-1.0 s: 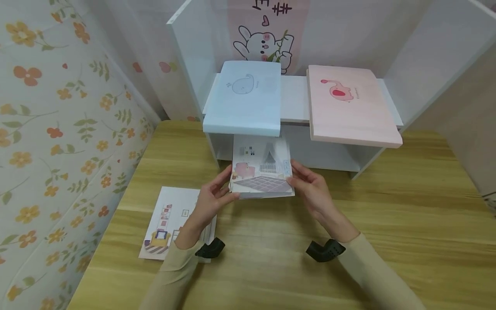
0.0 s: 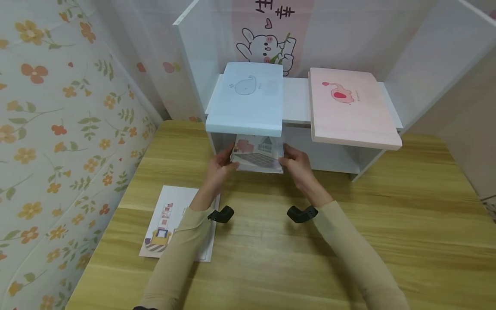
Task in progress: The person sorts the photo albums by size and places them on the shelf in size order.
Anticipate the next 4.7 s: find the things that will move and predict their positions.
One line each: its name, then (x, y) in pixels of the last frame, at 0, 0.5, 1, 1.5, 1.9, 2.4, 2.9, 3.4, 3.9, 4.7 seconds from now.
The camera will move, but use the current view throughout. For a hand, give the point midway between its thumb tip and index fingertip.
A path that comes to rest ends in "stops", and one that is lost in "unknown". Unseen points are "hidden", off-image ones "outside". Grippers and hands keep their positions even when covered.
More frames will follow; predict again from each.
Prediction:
left hand: (238, 153) (237, 148) (236, 147) (233, 147) (230, 152) (221, 166) (206, 183) (191, 192) (176, 200) (160, 215)
right hand: (285, 151) (279, 146) (274, 147) (276, 148) (274, 152) (273, 161) (266, 181) (255, 194) (237, 211) (214, 227)

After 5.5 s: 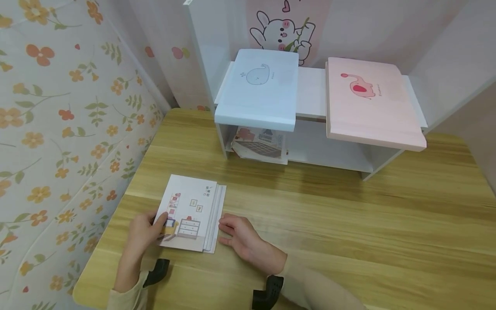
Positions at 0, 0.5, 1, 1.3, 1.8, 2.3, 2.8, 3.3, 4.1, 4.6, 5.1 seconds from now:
stack of small albums with yellow armchair cover: (191, 214) (190, 213) (186, 214) (188, 209) (193, 208) (200, 209) (234, 208) (261, 198) (303, 192) (325, 178) (336, 162)
left hand: (166, 217) (165, 216) (159, 213) (162, 213) (165, 213) (168, 227) (196, 226) (228, 227) (269, 217) (288, 198) (302, 183)
right hand: (224, 219) (215, 222) (212, 225) (214, 219) (215, 222) (230, 219) (260, 216) (288, 216) (330, 217) (351, 207) (364, 193)

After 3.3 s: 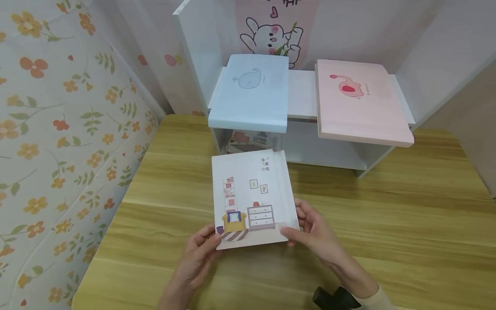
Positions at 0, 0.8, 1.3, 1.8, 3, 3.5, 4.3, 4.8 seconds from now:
stack of small albums with yellow armchair cover: (253, 198) (295, 190) (315, 176) (327, 161) (329, 152) (327, 151) stops
left hand: (226, 230) (266, 218) (284, 198) (298, 183) (303, 163) stops
right hand: (284, 216) (325, 215) (346, 205) (359, 190) (356, 169) (353, 166) (352, 168) (350, 170)

